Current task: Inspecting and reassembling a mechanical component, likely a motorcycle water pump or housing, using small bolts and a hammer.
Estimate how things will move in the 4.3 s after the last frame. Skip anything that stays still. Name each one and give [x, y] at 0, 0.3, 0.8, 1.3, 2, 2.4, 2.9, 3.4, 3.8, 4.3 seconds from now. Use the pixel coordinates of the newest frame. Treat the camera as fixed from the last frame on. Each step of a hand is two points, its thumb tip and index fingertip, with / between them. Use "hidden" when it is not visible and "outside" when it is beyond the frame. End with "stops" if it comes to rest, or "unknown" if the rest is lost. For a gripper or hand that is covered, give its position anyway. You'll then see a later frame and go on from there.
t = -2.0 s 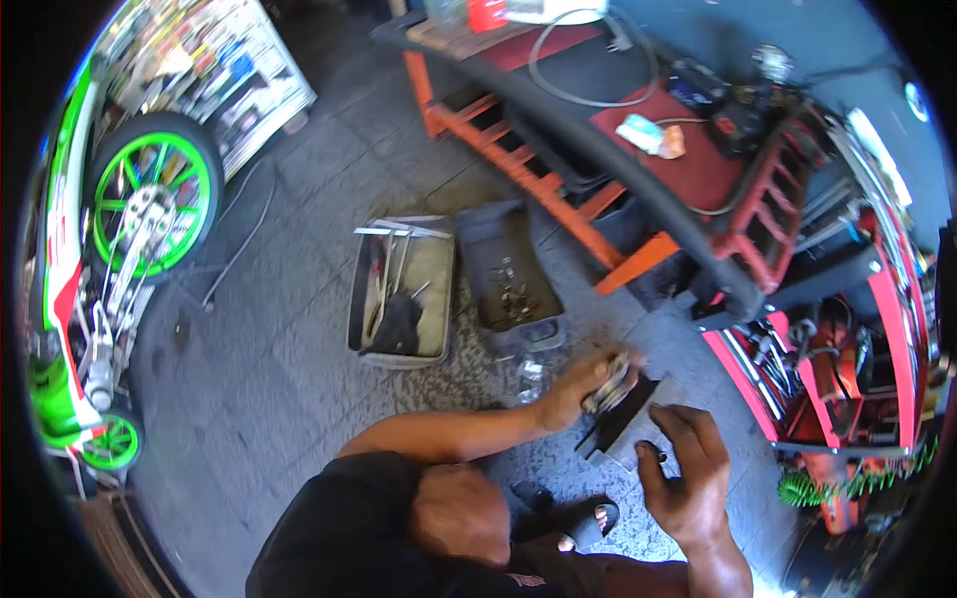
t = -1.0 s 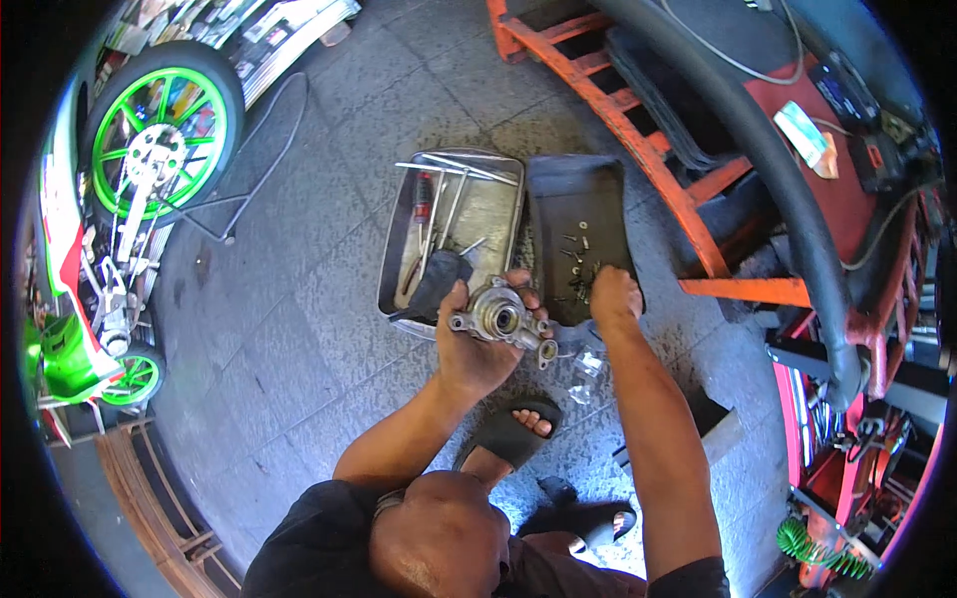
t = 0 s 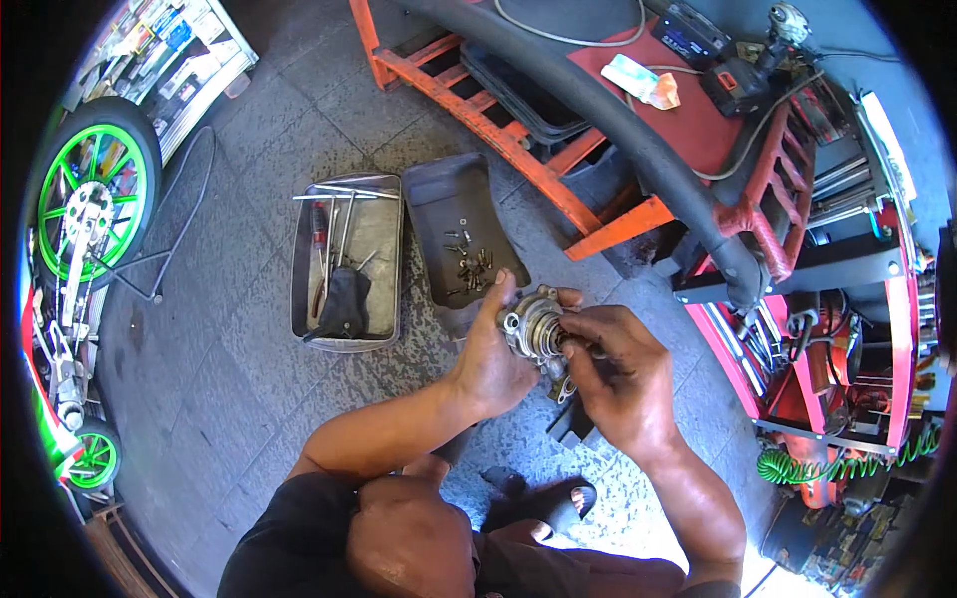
silver water pump housing: [538, 332] [562, 344] [566, 354] [562, 352] [539, 346] [530, 340] [558, 343] [570, 358] [572, 370] [567, 364]
ball-peen hammer: hidden hidden hidden [785, 336] hidden hidden [664, 430] [712, 428] [646, 401] [657, 398]
left hand: [498, 269]/[574, 295] [525, 279]/[598, 312] [530, 290]/[602, 319] [515, 282]/[596, 325] [512, 287]/[572, 310] [480, 271]/[558, 302] [515, 266]/[590, 305] [531, 282]/[601, 318] [552, 301]/[604, 328] [540, 296]/[595, 319]
right hand: [571, 353]/[569, 323] [586, 377]/[594, 338] [590, 390]/[597, 359] [569, 393]/[587, 357] [710, 268]/[725, 263] [738, 287]/[737, 277] [677, 466]/[678, 440] [675, 472]/[683, 455] [625, 456]/[647, 438] [624, 457]/[655, 433]

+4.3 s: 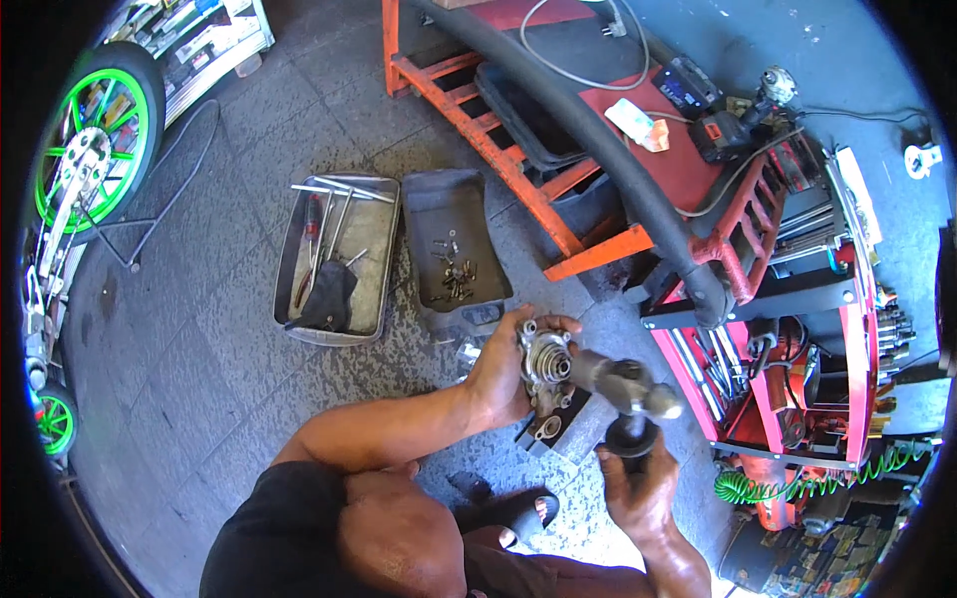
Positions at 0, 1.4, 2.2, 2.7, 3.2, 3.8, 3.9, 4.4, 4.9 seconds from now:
silver water pump housing: [547, 365] [541, 359] [540, 357] [543, 357] [530, 351] [533, 348] [539, 349] [530, 348] [526, 354]
ball-peen hammer: [628, 399] [657, 425] [670, 425] [604, 403] [590, 379] [658, 412] [632, 411] [583, 376] [597, 364]
left hand: [528, 301]/[575, 326] [518, 296]/[571, 323] [516, 289]/[579, 320] [511, 286]/[582, 320] [501, 288]/[568, 319] [504, 284]/[569, 309] [514, 282]/[581, 310] [499, 283]/[577, 315] [488, 282]/[566, 315]
right hand: [598, 452]/[625, 431] [603, 458]/[626, 430] [611, 454]/[635, 431] [601, 446]/[614, 430] [589, 433]/[610, 412] [603, 452]/[628, 422] [596, 446]/[618, 417] [584, 437]/[604, 411] [594, 420]/[608, 404]

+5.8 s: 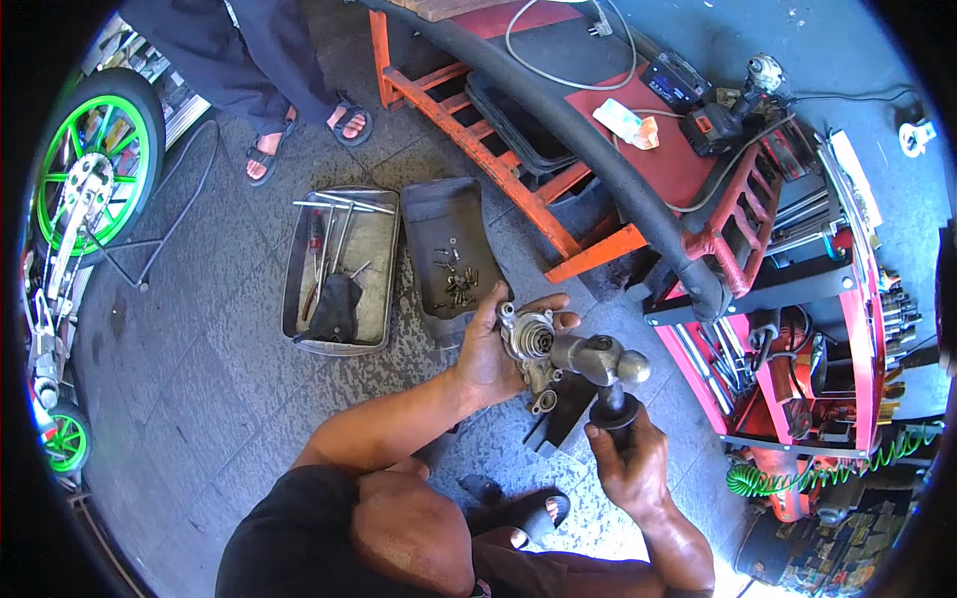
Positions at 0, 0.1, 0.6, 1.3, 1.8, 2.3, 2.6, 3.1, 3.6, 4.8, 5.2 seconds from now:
ball-peen hammer: [604, 372] [617, 374] [645, 364] [586, 363] [634, 364] [662, 379] [593, 356] [628, 352] [671, 381] [610, 342] [576, 349]
left hand: [491, 281]/[565, 299] [492, 283]/[562, 301] [501, 286]/[567, 299] [501, 289]/[564, 300] [487, 273]/[561, 282] [488, 276]/[561, 288] [487, 275]/[563, 288] [473, 271]/[553, 280] [475, 270]/[558, 280] [478, 269]/[552, 280] [491, 269]/[564, 283]
right hand: [597, 427]/[608, 415] [602, 428]/[615, 415] [610, 424]/[627, 404] [587, 420]/[606, 396] [611, 416]/[623, 401] [614, 429]/[622, 422] [584, 417]/[604, 393] [603, 417]/[624, 396] [611, 431]/[621, 413] [594, 405]/[618, 391] [581, 403]/[602, 388]

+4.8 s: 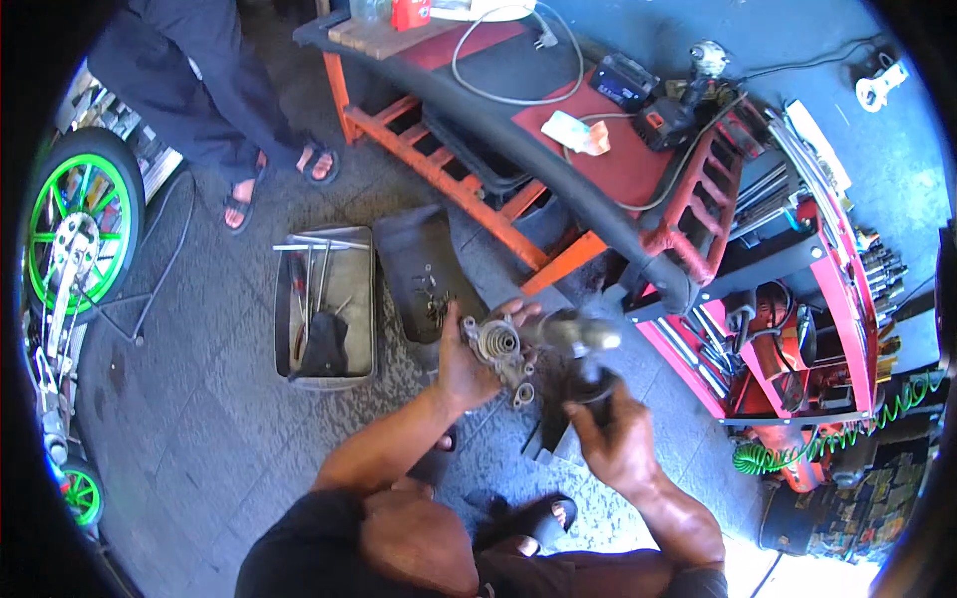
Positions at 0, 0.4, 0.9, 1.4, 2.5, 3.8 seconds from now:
ball-peen hammer: [582, 347] [551, 357] [545, 352] [550, 348] [605, 329] [539, 356]
left hand: [451, 294]/[522, 295] [463, 292]/[534, 297] [457, 316]/[528, 317] [461, 315]/[523, 315] [463, 312]/[504, 303] [462, 324]/[512, 320]
right hand: [574, 408]/[596, 392] [563, 408]/[582, 392] [564, 412]/[581, 398] [561, 409]/[582, 399] [590, 406]/[604, 388] [554, 407]/[572, 395]

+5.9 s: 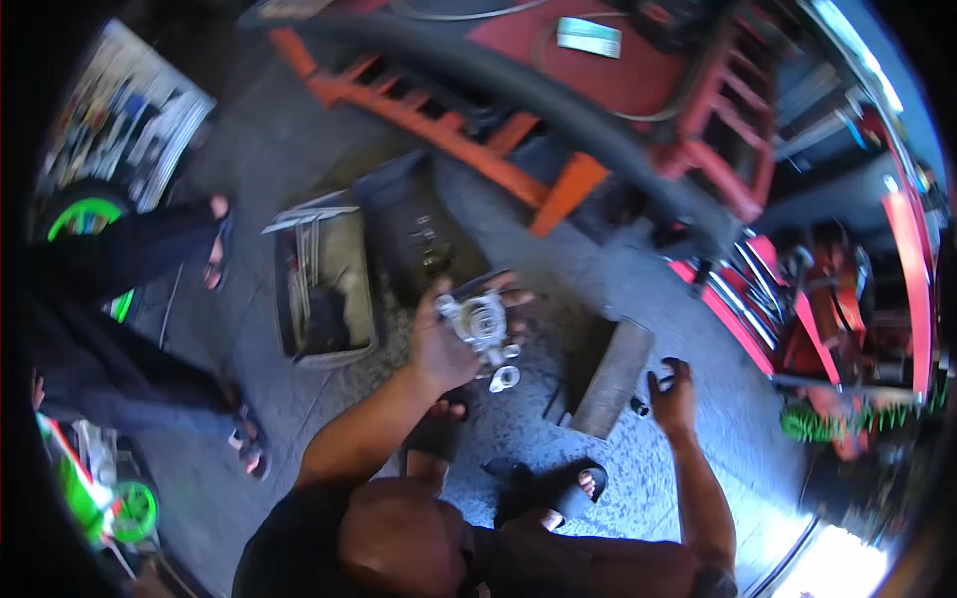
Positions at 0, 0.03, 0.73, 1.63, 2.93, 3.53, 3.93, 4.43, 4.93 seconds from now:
silver water pump housing: [481, 326] [478, 324] [449, 327] [460, 270] [324, 319] [470, 319] [604, 262] [811, 337] [828, 306]
small metal socket: [639, 407] [639, 407] [625, 389] [911, 388] hidden hidden hidden hidden hidden
left hand: [435, 277]/[505, 279] [435, 275]/[507, 276] [402, 281]/[476, 276] [422, 215]/[489, 227] [266, 288]/[330, 262] [424, 269]/[495, 273] [558, 182]/[642, 208] [852, 235]/[839, 236] [805, 289]/[814, 224]
right hand: [638, 380]/[653, 363] [646, 371]/[658, 356] [605, 398]/[623, 376] [903, 401]/[900, 354] unknown

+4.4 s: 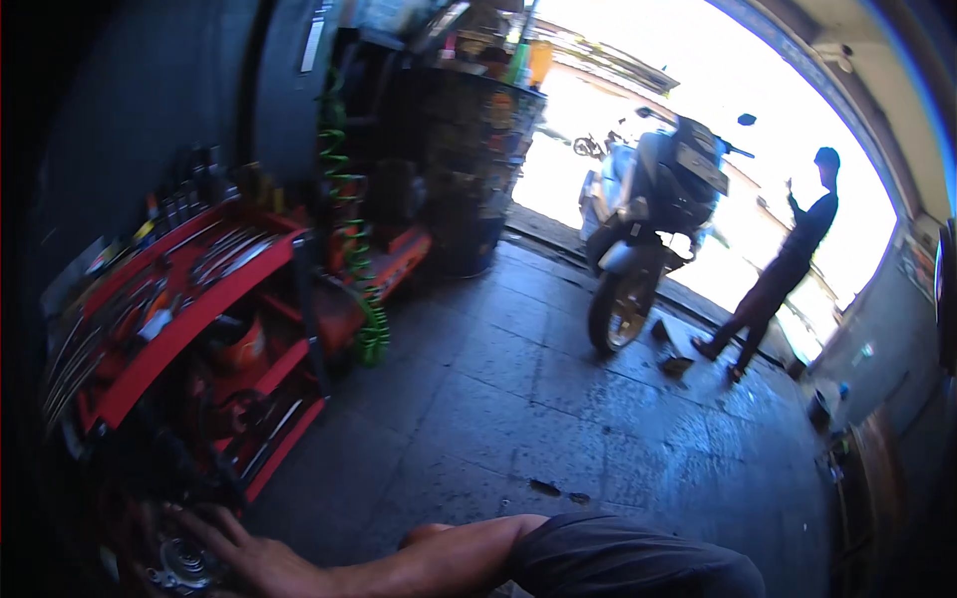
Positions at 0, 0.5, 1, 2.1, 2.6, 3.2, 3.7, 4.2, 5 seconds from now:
silver water pump housing: [187, 562] [172, 530] [184, 538] [191, 547] [184, 557] [188, 552] [172, 558] [223, 587] [252, 581]
left hand: [134, 570]/[138, 514] [169, 564]/[142, 518] [191, 572]/[152, 540] [165, 560]/[142, 533] [158, 565]/[131, 539] [156, 563]/[143, 539] [148, 564]/[134, 541] [315, 582]/[292, 562] unknown
right hand: outside/[178, 507] [205, 560]/[194, 502] [214, 587]/[197, 527] [222, 585]/[207, 535] outside/[204, 540] outside/[204, 547] outside/[198, 551] outside/[218, 556] outside/[260, 581]

